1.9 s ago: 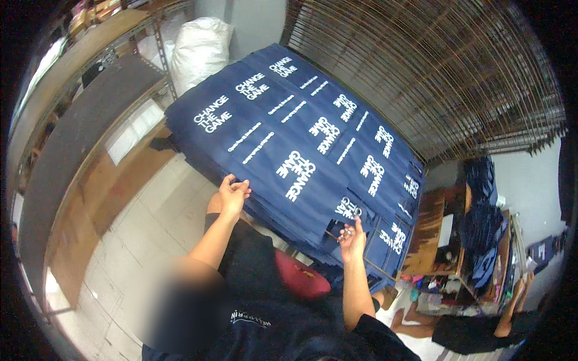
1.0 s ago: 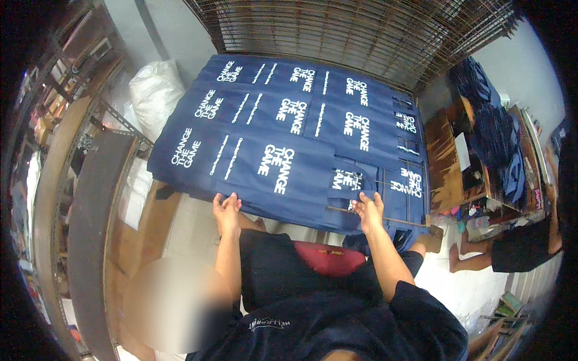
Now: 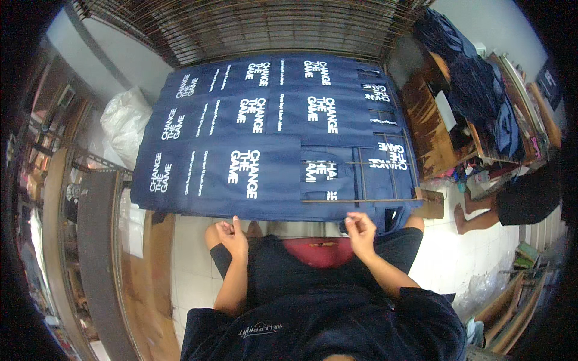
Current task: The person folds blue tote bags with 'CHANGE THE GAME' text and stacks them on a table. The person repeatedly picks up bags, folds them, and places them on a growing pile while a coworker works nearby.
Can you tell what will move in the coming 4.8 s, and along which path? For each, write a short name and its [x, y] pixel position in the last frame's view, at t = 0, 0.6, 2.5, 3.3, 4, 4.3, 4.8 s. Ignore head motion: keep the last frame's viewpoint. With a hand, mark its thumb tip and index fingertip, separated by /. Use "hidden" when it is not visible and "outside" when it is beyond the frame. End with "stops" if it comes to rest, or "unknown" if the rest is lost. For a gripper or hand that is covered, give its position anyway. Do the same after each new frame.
blue printed tote bag: hidden hidden [547, 133] [332, 153] [323, 173] stops
left hand: [235, 217]/[230, 225] [193, 218]/[194, 224] [224, 246]/[220, 245] [254, 210]/[275, 197] [271, 207]/[262, 196] [268, 207]/[259, 197] [265, 209]/[256, 199]
right hand: [347, 219]/[348, 216] [333, 237]/[334, 234] unknown

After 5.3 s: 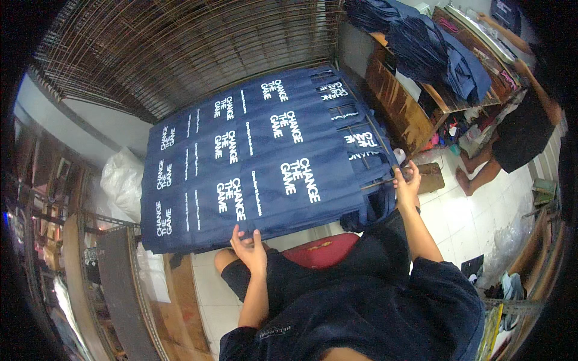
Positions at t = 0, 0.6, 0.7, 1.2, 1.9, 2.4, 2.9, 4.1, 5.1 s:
blue printed tote bag: hidden hidden hidden hidden hidden hidden [477, 35] [342, 53] [324, 91]
left hand: [257, 233]/[240, 227] [328, 259]/[322, 257] [327, 259]/[321, 258] [327, 259]/[321, 259] [321, 259]/[315, 258] [316, 256]/[311, 255] [378, 226]/[375, 202] [299, 60]/[292, 43] [267, 294]/[250, 279]
right hand: [397, 170]/[409, 161] [406, 199]/[409, 196] [405, 199]/[409, 196] [405, 199]/[409, 196] [453, 135]/[457, 130] [506, 73]/[482, 73] [493, 46]/[490, 40] [397, 59]/[394, 37] [360, 102]/[359, 92]

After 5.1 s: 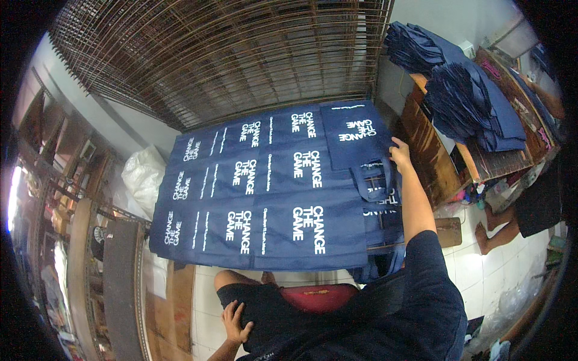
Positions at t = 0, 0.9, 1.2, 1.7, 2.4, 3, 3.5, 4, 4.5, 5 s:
left hand: [254, 323]/[242, 305] [253, 324]/[241, 306] [252, 324]/[236, 305] [246, 320]/[229, 305] [247, 318]/[232, 302] [306, 319]/[297, 310] [350, 303]/[333, 308] [352, 298]/[339, 304] stops
right hand: [390, 149]/[392, 137] [393, 150]/[400, 138] [414, 179]/[419, 171] [418, 253]/[422, 252] [420, 251]/[423, 250] [425, 253]/[427, 256] [390, 314]/[396, 296] stops

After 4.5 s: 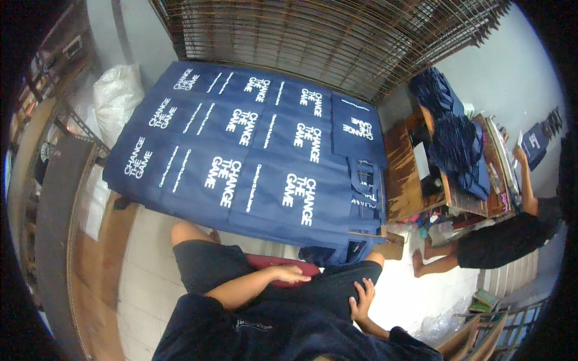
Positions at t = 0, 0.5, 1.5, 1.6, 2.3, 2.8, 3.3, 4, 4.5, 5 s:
right hand: [350, 297]/[356, 284] [348, 298]/[355, 284] [341, 306]/[352, 285] [341, 310]/[351, 285] [358, 319]/[346, 283] [348, 321]/[345, 279] [345, 317]/[345, 282] [342, 315]/[344, 283] [342, 316]/[343, 284] [344, 311]/[344, 280]

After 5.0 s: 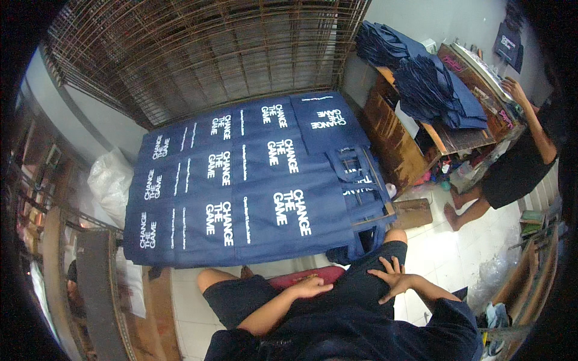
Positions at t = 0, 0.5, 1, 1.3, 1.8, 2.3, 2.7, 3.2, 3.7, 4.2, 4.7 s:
blue printed tote bag: hidden hidden hidden hidden hidden hidden hidden hidden [462, 88] [465, 88] [458, 158]
left hand: [332, 288]/[319, 290] [260, 321]/[249, 321] [258, 317]/[248, 318] [257, 317]/[247, 319] [258, 317]/[247, 319] [257, 317]/[247, 318] [257, 318]/[247, 318] [253, 320]/[242, 312] [254, 317]/[245, 312] [299, 293]/[289, 289] [484, 164]/[460, 131]
right hand: [381, 301]/[372, 270] [375, 156]/[378, 153] [362, 143]/[365, 141] [363, 145]/[365, 142] [366, 147]/[366, 142] [366, 146]/[366, 142] [365, 143]/[365, 140] [444, 163]/[444, 154] [478, 111]/[474, 118] [499, 99]/[496, 94] [486, 214]/[476, 172]

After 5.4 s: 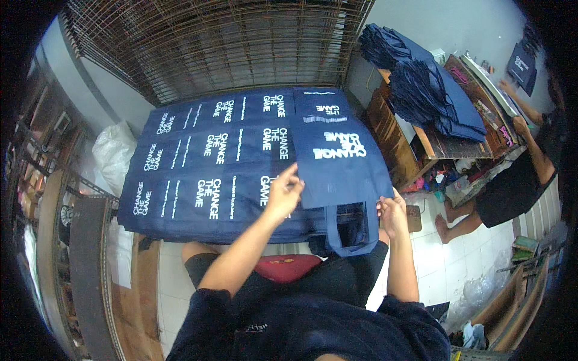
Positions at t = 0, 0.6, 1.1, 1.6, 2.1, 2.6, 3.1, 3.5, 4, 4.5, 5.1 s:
blue printed tote bag: [340, 153] [341, 176] [342, 177] [345, 174] stops
wire drying rack shelf: hidden hidden hidden hidden [251, 16] [259, 55] [269, 143] [246, 156] stops
blue printed tote bag: hidden hidden hidden hidden hidden hidden [460, 97] [511, 89] [422, 105] [296, 149] [222, 108]
left hand: [304, 182]/[298, 164] [307, 204]/[303, 189] [305, 203]/[301, 188] [298, 118]/[288, 89] outside [260, 47]/[244, 25] [287, 234]/[272, 216] [283, 207]/[270, 187] [288, 88]/[269, 33] [223, 66]/[252, 68] [165, 85]/[186, 78]
right hand: [385, 198]/[384, 185] [378, 213]/[378, 204] [377, 214]/[378, 205] [399, 231]/[408, 228] [385, 240]/[390, 237] [480, 168]/[473, 164] [487, 126]/[484, 124] [517, 65]/[509, 33] [476, 75]/[425, 35] [380, 52]/[383, 11] [336, 181]/[301, 182]

